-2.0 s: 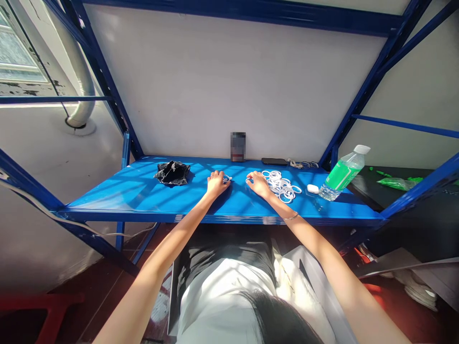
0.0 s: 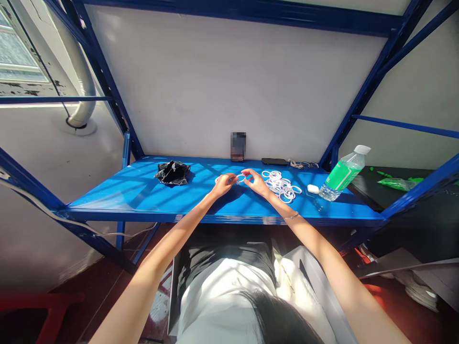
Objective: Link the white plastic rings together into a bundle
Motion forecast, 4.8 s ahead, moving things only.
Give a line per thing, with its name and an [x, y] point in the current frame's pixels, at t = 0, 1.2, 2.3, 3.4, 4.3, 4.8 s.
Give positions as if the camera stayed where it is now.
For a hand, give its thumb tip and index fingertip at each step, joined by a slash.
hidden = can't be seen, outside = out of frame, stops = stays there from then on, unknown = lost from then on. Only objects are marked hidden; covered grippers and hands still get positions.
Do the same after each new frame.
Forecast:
left hand: [241, 178]/[239, 182] [243, 180]/[240, 174] [242, 187]/[241, 177] stops
right hand: [244, 180]/[241, 174] [240, 179]/[240, 180] [243, 182]/[241, 180] [244, 183]/[244, 184] stops

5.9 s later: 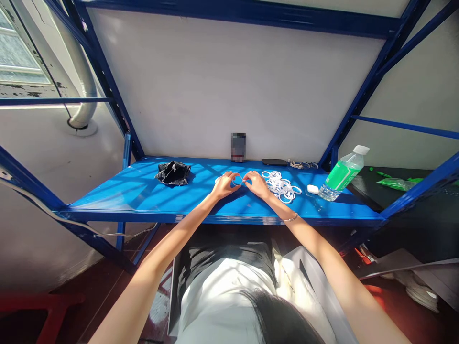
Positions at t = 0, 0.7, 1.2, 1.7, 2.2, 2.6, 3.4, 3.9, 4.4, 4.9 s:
white plastic ring: [237, 180] [225, 179] [226, 180] [226, 179] [226, 179] hidden hidden hidden hidden hidden
white plastic ring: hidden hidden hidden [253, 177] [246, 176] [240, 176] [243, 181] [240, 182] [238, 180] [237, 179]
left hand: [240, 185]/[240, 176] [227, 179]/[222, 177] [227, 180]/[223, 177] [221, 175]/[223, 176] [220, 174]/[220, 173] [238, 185]/[242, 180] [239, 186]/[241, 186] [243, 189]/[241, 176] [241, 186]/[240, 177] [240, 185]/[239, 174]
right hand: [245, 180]/[243, 181] [253, 180]/[256, 177] [254, 180]/[256, 177] [254, 180]/[250, 178] [247, 179]/[243, 177] [243, 179]/[238, 172] [246, 177]/[240, 173] [242, 177]/[241, 177] stops

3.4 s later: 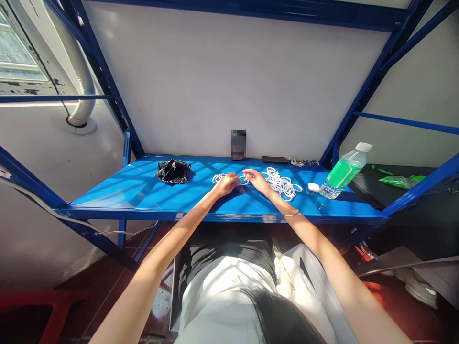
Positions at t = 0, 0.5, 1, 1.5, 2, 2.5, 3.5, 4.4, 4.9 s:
left hand: [240, 184]/[242, 184] [244, 187]/[242, 174] [241, 184]/[241, 175] [240, 183]/[240, 172] [241, 181]/[240, 175] [240, 176]/[241, 175] [241, 183]/[240, 175] [243, 186]/[240, 179] [243, 188]/[241, 179]
right hand: [246, 175]/[241, 171] [243, 175]/[241, 175] [241, 177]/[241, 175] [242, 177]/[240, 175] [242, 178]/[239, 175] [241, 177]/[239, 175] [242, 179]/[241, 178] [244, 182]/[244, 182] [244, 182]/[245, 183]

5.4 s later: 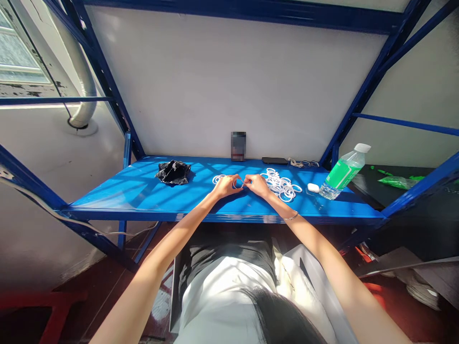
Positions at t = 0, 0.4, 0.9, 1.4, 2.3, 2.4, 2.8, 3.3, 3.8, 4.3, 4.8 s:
white plastic ring: [239, 183] [239, 183] [238, 182] [226, 174] [223, 178] [223, 178] hidden hidden hidden hidden hidden
white plastic ring: hidden hidden hidden hidden hidden hidden hidden [254, 178] [240, 194] stops
left hand: [242, 188]/[241, 181] [242, 188]/[240, 182] [242, 188]/[240, 182] [230, 175]/[226, 171] [225, 179]/[222, 175] [226, 179]/[223, 174] [236, 186]/[238, 181] [241, 195]/[243, 188] [241, 196]/[245, 190] [243, 192]/[243, 192] [240, 190]/[241, 191]
right hand: [244, 183]/[245, 185] [244, 184]/[244, 185] [244, 182]/[243, 183] [254, 178]/[257, 172] [257, 179]/[258, 178] unknown

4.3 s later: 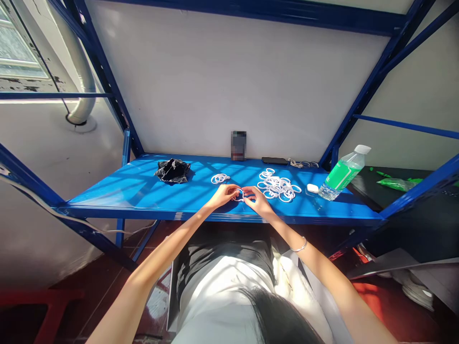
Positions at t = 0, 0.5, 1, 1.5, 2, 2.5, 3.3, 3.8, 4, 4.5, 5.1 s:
left hand: [243, 192]/[242, 191] [239, 190]/[240, 190] [241, 192]/[243, 192] [244, 198]/[247, 193] [244, 199]/[247, 188] [244, 199]/[246, 189] [245, 201]/[246, 191] stops
right hand: [242, 197]/[241, 191] [239, 202]/[240, 195] [247, 197]/[243, 195] [248, 197]/[244, 194] [249, 194]/[245, 193] [249, 195]/[245, 194] stops

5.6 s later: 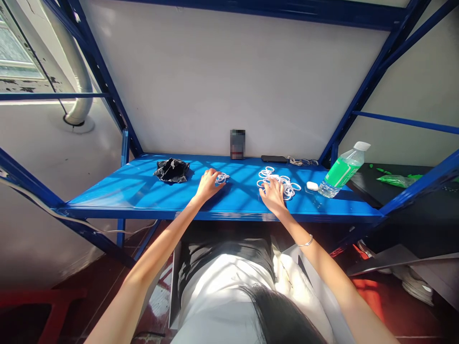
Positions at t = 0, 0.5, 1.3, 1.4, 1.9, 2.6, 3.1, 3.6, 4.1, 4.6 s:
white plastic ring: hidden [261, 183] [241, 191] [240, 191] [239, 192] [241, 191] stops
left hand: [224, 182]/[223, 175] [223, 183]/[221, 173] [241, 192]/[239, 193] [239, 191]/[237, 195] [237, 186]/[234, 198] [247, 197]/[244, 187] stops
right hand: [260, 189]/[260, 188] [261, 188]/[254, 186] [250, 198]/[241, 195] [250, 197]/[243, 194] [246, 201]/[244, 193] [248, 193]/[247, 191] [249, 193]/[247, 192] stops

